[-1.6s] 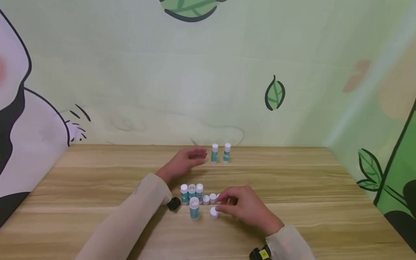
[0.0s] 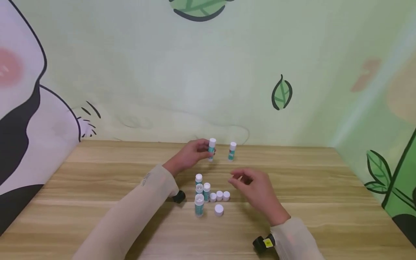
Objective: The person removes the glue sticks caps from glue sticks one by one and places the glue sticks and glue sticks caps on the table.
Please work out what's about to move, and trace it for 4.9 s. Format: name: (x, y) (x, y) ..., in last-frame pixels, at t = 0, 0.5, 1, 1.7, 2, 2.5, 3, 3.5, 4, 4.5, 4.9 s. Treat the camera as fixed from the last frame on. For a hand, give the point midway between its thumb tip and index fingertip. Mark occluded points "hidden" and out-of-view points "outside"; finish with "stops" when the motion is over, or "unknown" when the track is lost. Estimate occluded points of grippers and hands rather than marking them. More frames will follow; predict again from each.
teal and white glue stick: (212, 151) (202, 154) (205, 180) (207, 185) (208, 184) (206, 181) (192, 172) (188, 186) (191, 193) stops
white glue stick cap: (213, 142) (202, 144) (206, 170) (209, 174) (209, 173) (217, 168) (228, 178) (234, 195) (232, 206) stops
left hand: (212, 149) (202, 154) (205, 176) (208, 179) (208, 180) (205, 178) (193, 170) (188, 184) (192, 189) stops
right hand: (225, 174) (213, 161) (202, 168) (203, 172) (204, 171) (210, 166) (221, 174) (227, 191) (226, 200) stops

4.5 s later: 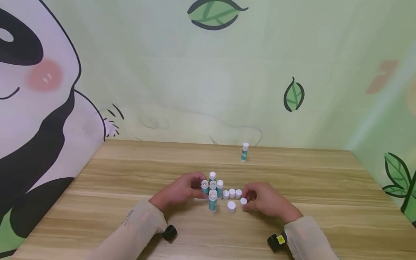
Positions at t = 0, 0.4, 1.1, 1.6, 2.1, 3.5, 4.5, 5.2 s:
teal and white glue stick: (244, 152) (244, 152) (244, 152) (244, 152) (243, 153) (245, 153) (226, 161) (216, 179)
left hand: (206, 186) (206, 186) (205, 186) (205, 187) (205, 187) (205, 187) (205, 168) (216, 174)
right hand: (237, 198) (237, 198) (239, 179) (244, 161) (241, 148) (240, 144) (223, 151) (212, 167)

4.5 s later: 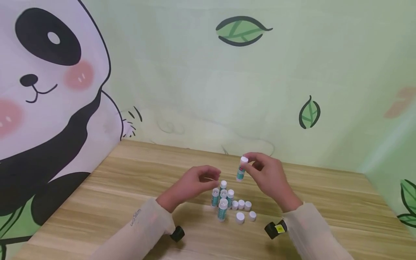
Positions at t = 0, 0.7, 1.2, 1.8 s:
teal and white glue stick: (242, 169) (231, 186) (234, 189) (233, 191)
left hand: (217, 174) (230, 181) (233, 185) (233, 186)
right hand: (237, 159) (227, 174) (229, 177) (228, 178)

